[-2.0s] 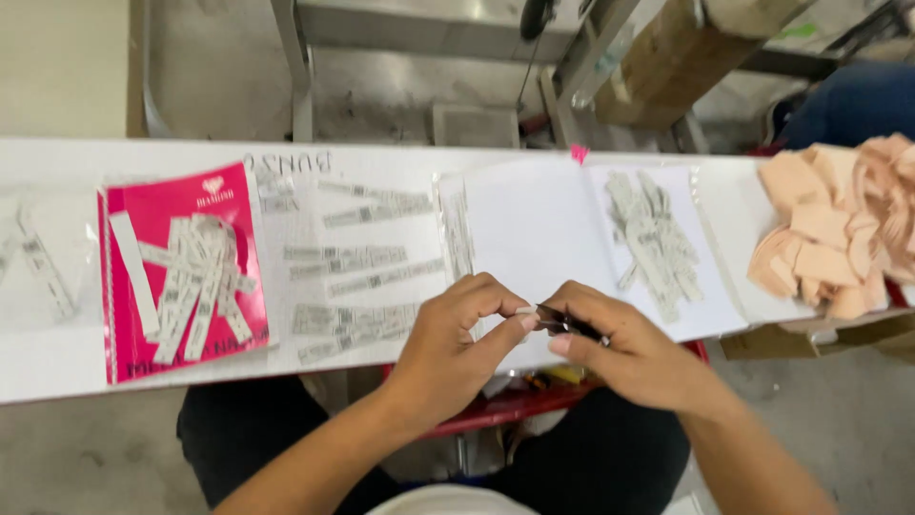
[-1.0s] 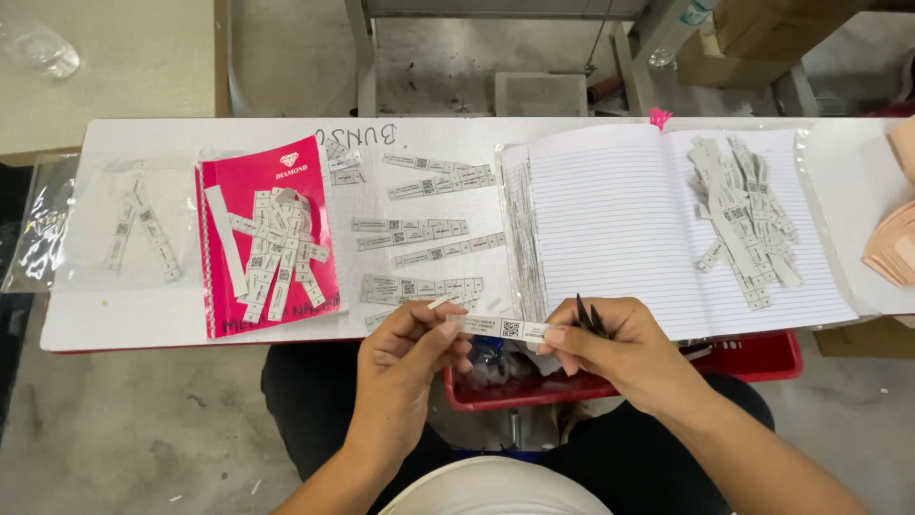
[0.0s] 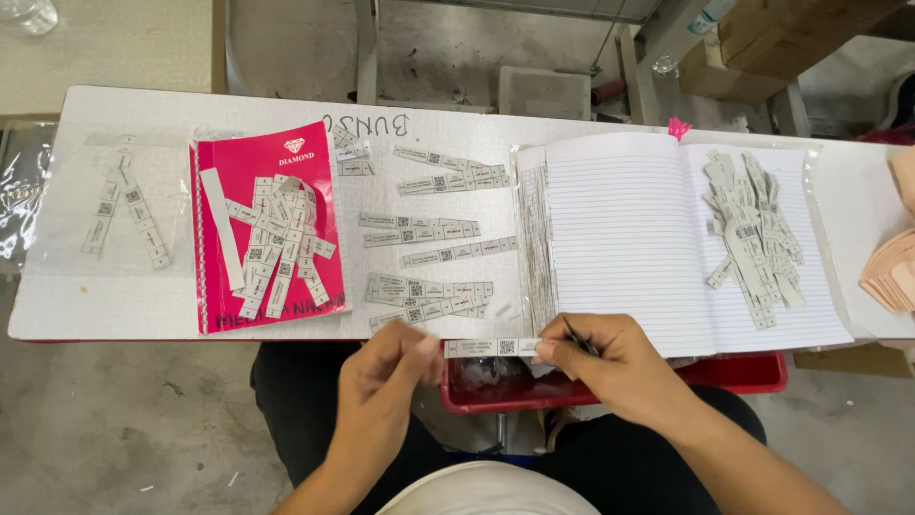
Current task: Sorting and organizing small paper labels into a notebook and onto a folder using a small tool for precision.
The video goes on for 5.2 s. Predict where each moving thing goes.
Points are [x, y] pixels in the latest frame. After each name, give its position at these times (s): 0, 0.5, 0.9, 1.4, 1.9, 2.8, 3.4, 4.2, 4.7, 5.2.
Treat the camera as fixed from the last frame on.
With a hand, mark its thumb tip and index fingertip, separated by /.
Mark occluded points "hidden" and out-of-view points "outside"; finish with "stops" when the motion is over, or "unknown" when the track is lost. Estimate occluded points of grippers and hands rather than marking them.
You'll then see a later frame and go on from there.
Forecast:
black thread snips: [579, 339] [526, 242] [476, 230] [479, 230] [465, 275] [458, 312] [673, 283] [771, 235] [615, 240] [618, 221]
white QR-code label strip: [495, 348] [433, 239] [415, 252] [416, 252] [407, 298] [412, 300] [428, 285] stops
small bunch of paper labels: hidden hidden hidden hidden hidden hidden hidden [737, 236] [610, 208] [592, 265]
left hand: [430, 342]/[422, 380] [345, 377]/[342, 369] [342, 372]/[342, 370] [340, 371]/[341, 371] [347, 375]/[347, 370] [458, 367]/[440, 321] [462, 377]/[454, 340] [473, 402]/[471, 381] [463, 388]/[460, 365] [453, 388]/[451, 366]
right hand: [541, 345]/[540, 364] [495, 247]/[484, 245] [455, 248]/[454, 253] [458, 249]/[456, 256] [448, 292]/[449, 303] [475, 315]/[443, 270] [663, 266]/[644, 252] [749, 234]/[759, 248] [627, 241]/[631, 220] [577, 235]/[613, 190]

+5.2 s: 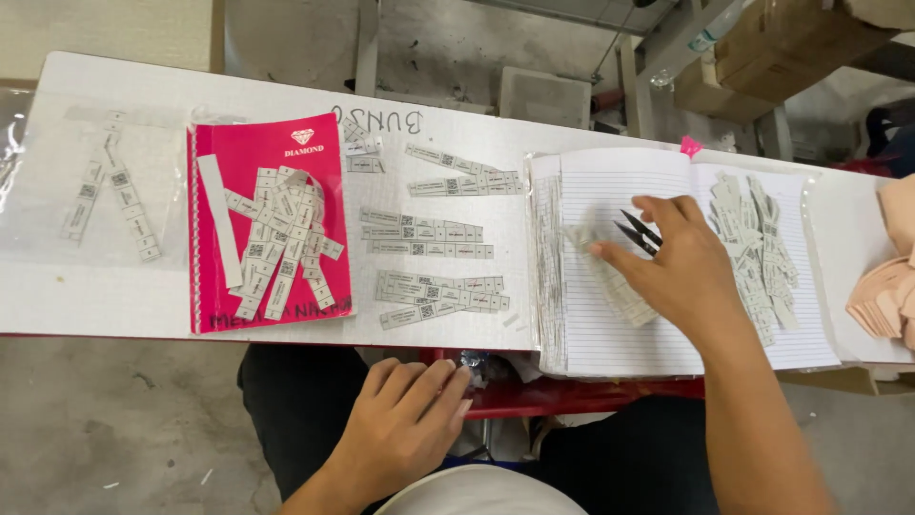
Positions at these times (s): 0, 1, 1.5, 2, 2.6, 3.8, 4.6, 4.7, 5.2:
black thread snips: [639, 235] [541, 355] [526, 386] [537, 386] [532, 368] [605, 217] [599, 250] [609, 248] [628, 249]
white QR-code label strip: [430, 249] [451, 351] [468, 360] [515, 406] [492, 409] [453, 232] stops
small bunch of paper labels: [615, 279] [597, 277] [597, 277] [597, 277] [597, 277] [597, 277] [592, 270] [599, 270] [607, 268]
white QR-code label strip: hidden [568, 263] [568, 263] [568, 263] [568, 263] hidden [574, 269] [568, 280] [569, 297]
left hand: [467, 398]/[465, 375] [441, 293]/[461, 281] [459, 335]/[480, 327] [514, 402]/[514, 442] [486, 390]/[513, 384] [394, 254]/[422, 234] [566, 236]/[554, 230] [569, 237]/[557, 227] [551, 238]/[570, 212]
right hand: [597, 246]/[634, 202] [502, 354]/[506, 360] [492, 390]/[498, 389] [544, 390]/[542, 407] [530, 390]/[516, 393] [571, 218]/[563, 200] [591, 264]/[609, 248] [600, 263]/[618, 250] [619, 262]/[631, 247]

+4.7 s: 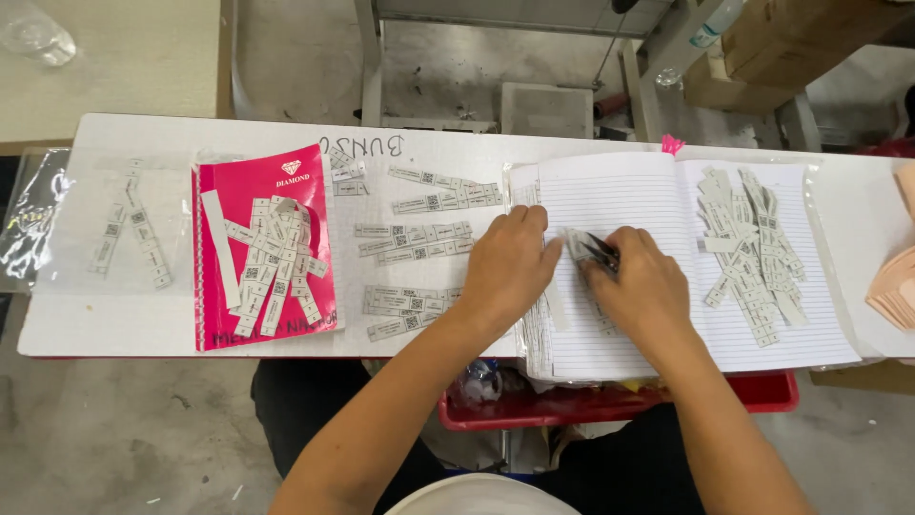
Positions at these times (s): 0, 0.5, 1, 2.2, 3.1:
black thread snips: [598, 252] [614, 252] [564, 332] [530, 416] [563, 329]
white QR-code label strip: [550, 286] [544, 302] [536, 323] [499, 399] [483, 340]
left hand: [551, 244]/[541, 235] [531, 246]/[548, 219] [522, 323]/[525, 327] [487, 376]/[485, 371] [424, 343]/[435, 338]
right hand: [589, 268]/[608, 253] [606, 265]/[617, 250] [572, 339]/[539, 347] [497, 424]/[491, 402] [530, 341]/[530, 349]

